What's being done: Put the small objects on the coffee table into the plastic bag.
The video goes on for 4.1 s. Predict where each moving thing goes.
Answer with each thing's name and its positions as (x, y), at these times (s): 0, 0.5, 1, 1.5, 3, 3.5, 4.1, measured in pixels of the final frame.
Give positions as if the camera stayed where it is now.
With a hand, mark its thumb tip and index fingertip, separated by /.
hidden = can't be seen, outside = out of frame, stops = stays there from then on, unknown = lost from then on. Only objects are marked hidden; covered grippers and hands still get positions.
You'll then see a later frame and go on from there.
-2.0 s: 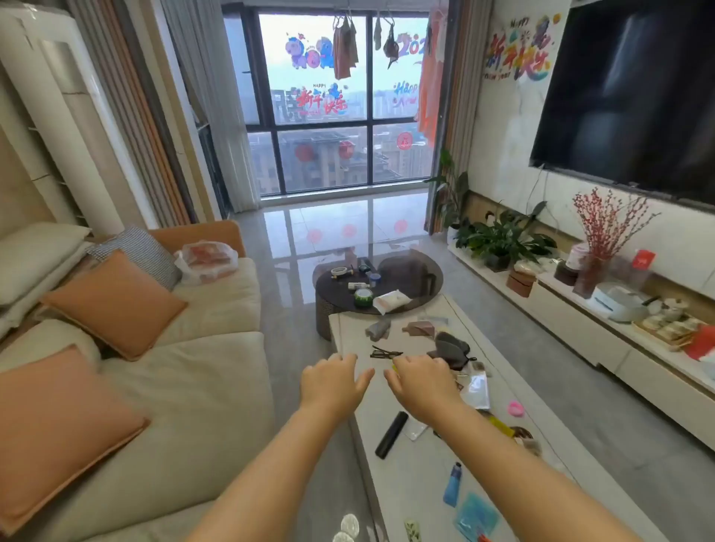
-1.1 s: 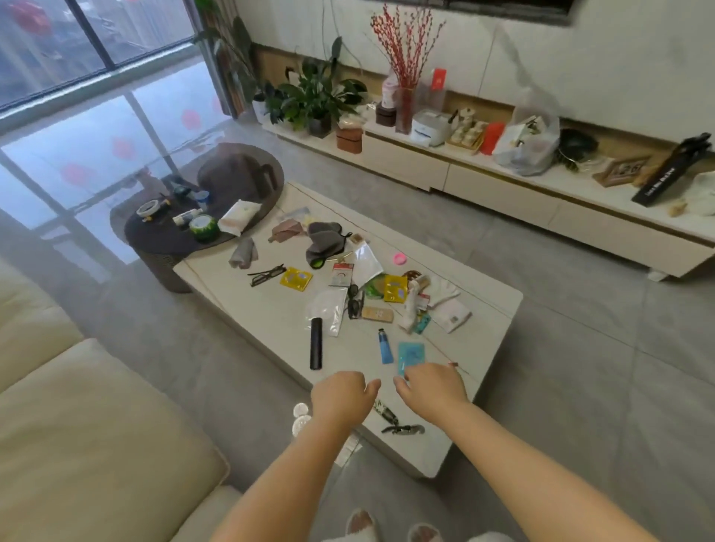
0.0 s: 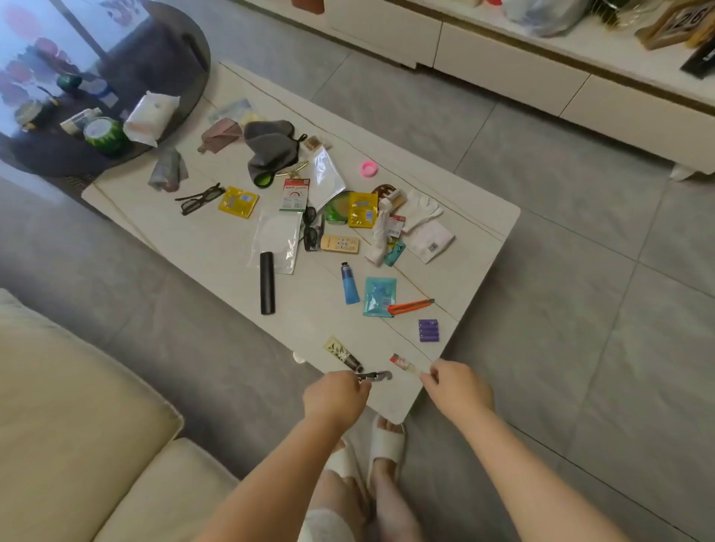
black and silver corkscrew tool: (374, 377) (374, 377) (386, 374) (388, 373) (419, 299) (376, 271) (233, 313)
red and clear lighter: (406, 364) (406, 364) (401, 360) (400, 361) (434, 320) (395, 315) (309, 304)
orange utility knife: (410, 306) (410, 306) (410, 306) (410, 306) (422, 298) (387, 268) (236, 311)
purple battery pack: (429, 330) (429, 330) (429, 330) (429, 330) (427, 320) (414, 297) (291, 278)
left hand: (365, 374)/(354, 390) (378, 362)/(372, 370) (374, 373)/(379, 365) (382, 362)/(380, 358) (416, 302)/(411, 297) (387, 266)/(382, 279) (242, 301)/(237, 297)
right hand: (425, 366)/(434, 375) (429, 362)/(429, 356) (408, 364)/(408, 356) (403, 362)/(405, 351) (418, 315)/(429, 322) (415, 288)/(408, 287) (287, 278)/(281, 272)

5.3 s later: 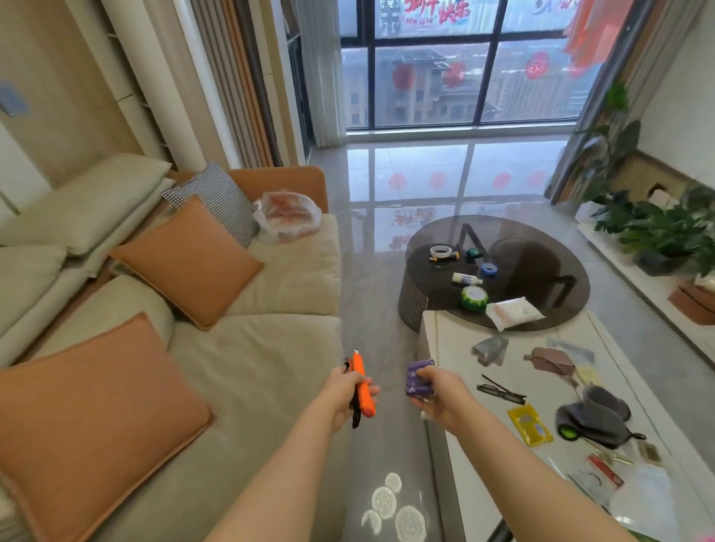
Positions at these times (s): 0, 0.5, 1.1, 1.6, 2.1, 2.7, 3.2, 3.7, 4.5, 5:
black and silver corkscrew tool: (353, 397) (375, 332) (337, 273) (334, 238) (335, 209) (299, 194) (283, 193) (282, 216) (286, 210) (288, 206)
red and clear lighter: hidden (437, 333) (395, 248) (377, 212) (362, 190) (328, 175) (301, 174) (295, 205) (292, 210) (293, 203)
orange utility knife: (362, 383) (380, 326) (344, 276) (339, 248) (337, 222) (304, 207) (287, 209) (285, 232) stops
purple battery pack: (420, 379) (421, 319) (385, 261) (371, 230) (357, 209) (324, 195) (299, 195) (295, 226) stops
left hand: (363, 381)/(366, 376) (385, 317)/(382, 315) (344, 265)/(346, 265) (339, 236)/(340, 232) (338, 208)/(338, 205) (302, 190)/(301, 195) (285, 194)/(284, 195) (284, 216)/(280, 218) (283, 216)/(280, 217) (293, 216)/(291, 218)
right hand: (418, 380)/(415, 371) (418, 315)/(417, 313) (382, 256)/(384, 251) (367, 226)/(369, 218) (355, 204)/(350, 201) (325, 190)/(318, 186) (298, 188)/(293, 186) (294, 214)/(291, 215) (290, 215)/(291, 216) (304, 214)/(305, 215)

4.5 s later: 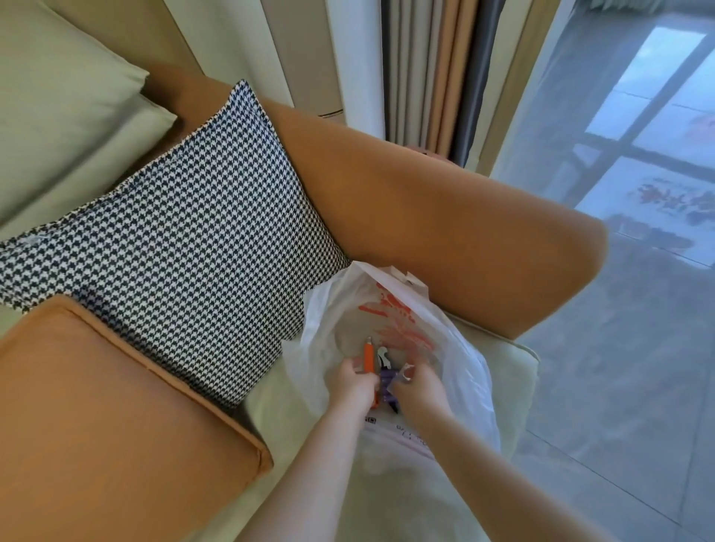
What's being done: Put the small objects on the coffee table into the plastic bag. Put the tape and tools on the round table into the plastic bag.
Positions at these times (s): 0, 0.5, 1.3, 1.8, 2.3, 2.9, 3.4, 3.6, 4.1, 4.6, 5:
black and silver corkscrew tool: (387, 369) (387, 405) hidden hidden hidden hidden hidden hidden hidden hidden hidden
white tape roll: outside outside outside outside outside outside outside outside (387, 421) (367, 365) (373, 376)
white glue bottle with blue label: outside outside outside outside outside outside outside outside (426, 508) (423, 401) (413, 409)
left hand: (371, 382)/(367, 360) (376, 493)/(376, 456) outside outside outside outside outside outside (393, 492)/(392, 462) (354, 393)/(368, 377) (403, 427)/(412, 401)
right hand: (396, 380)/(403, 361) (421, 511)/(430, 473) outside outside outside outside outside outside outside (412, 433)/(428, 410) (442, 460)/(451, 437)

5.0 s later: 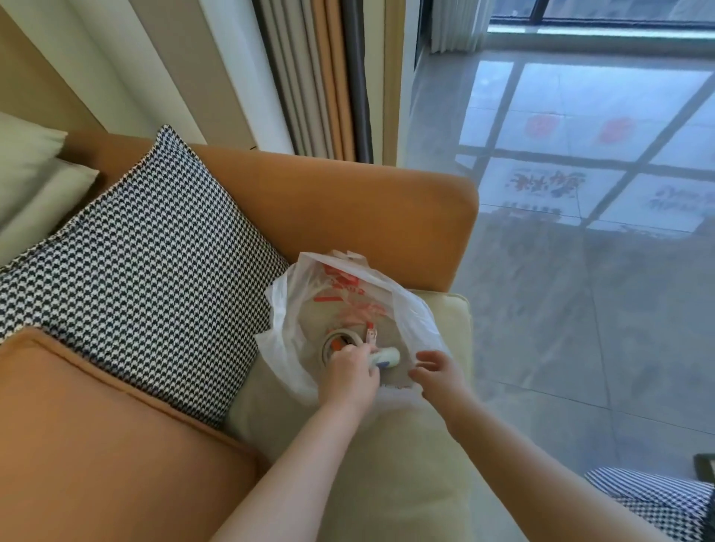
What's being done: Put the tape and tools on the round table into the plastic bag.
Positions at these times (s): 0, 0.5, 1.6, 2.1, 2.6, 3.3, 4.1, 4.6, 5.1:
black and yellow utility knife: outside outside outside outside outside (643, 462) (338, 353) (348, 333) (335, 358)
blue tape roll: outside outside outside outside outside outside (391, 356) (386, 344) (386, 344)
left hand: (375, 358)/(377, 340) (549, 421)/(538, 398) outside outside outside (706, 496)/(677, 467) (346, 359)/(329, 357) (368, 333)/(359, 332) (531, 387)/(516, 382)
right hand: (410, 371)/(414, 357) (563, 453)/(561, 430) outside outside outside outside (382, 355)/(393, 324) (420, 333)/(415, 323) (571, 410)/(569, 397)

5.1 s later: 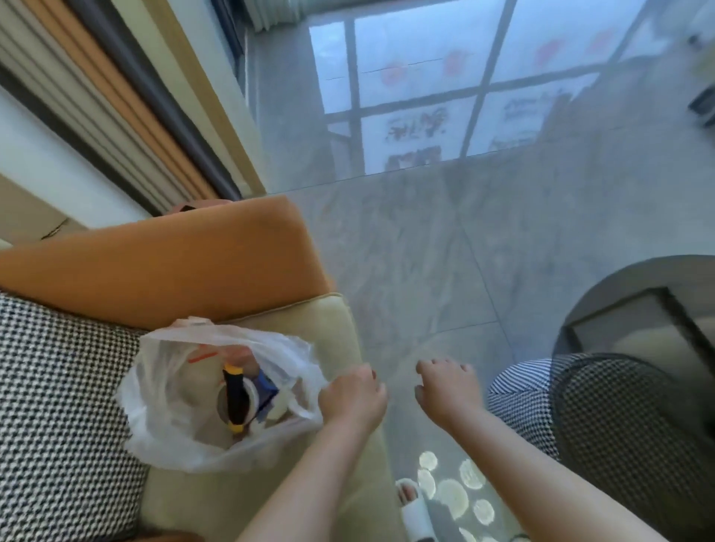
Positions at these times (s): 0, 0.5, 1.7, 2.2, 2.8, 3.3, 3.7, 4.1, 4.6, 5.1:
round green container: outside outside outside outside outside outside (655, 436) (540, 415) (285, 425) (172, 424)
dark green tape measure: outside outside outside outside outside outside (680, 473) (598, 427) (352, 398) (231, 397)
left hand: (378, 377)/(372, 373) (597, 426)/(576, 414) outside outside outside outside/(667, 420) (645, 433)/(602, 411) (524, 409)/(492, 396) (287, 402)/(269, 412) (187, 411)/(170, 419)
right hand: (417, 378)/(418, 365) (634, 451)/(637, 441) outside outside outside outside (669, 479)/(685, 456) (581, 431)/(590, 407) (341, 409)/(360, 386) (233, 398)/(259, 392)

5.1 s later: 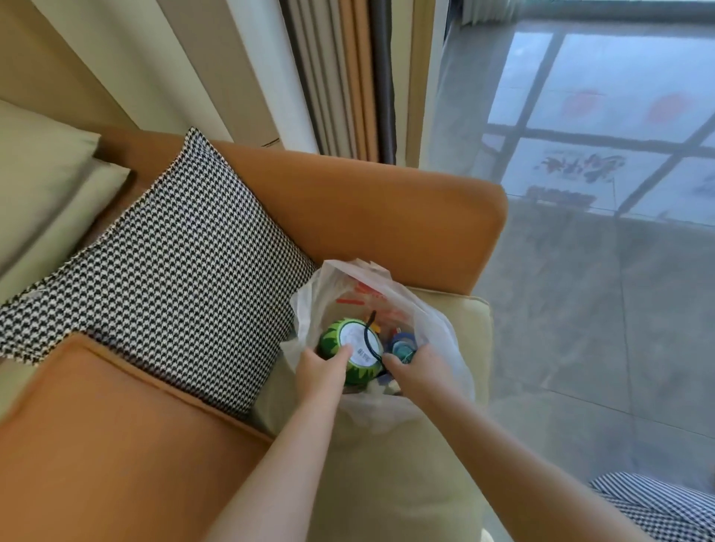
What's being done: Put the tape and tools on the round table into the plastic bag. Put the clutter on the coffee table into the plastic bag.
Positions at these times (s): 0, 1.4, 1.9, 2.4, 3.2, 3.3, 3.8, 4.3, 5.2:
round green container: (351, 350) (353, 325) stops
white wipes pack: outside outside outside outside outside outside outside outside (453, 489)
left hand: (348, 345)/(323, 343) outside outside outside outside outside outside outside (482, 514)/(410, 496)
right hand: (390, 353)/(407, 359) outside outside unknown

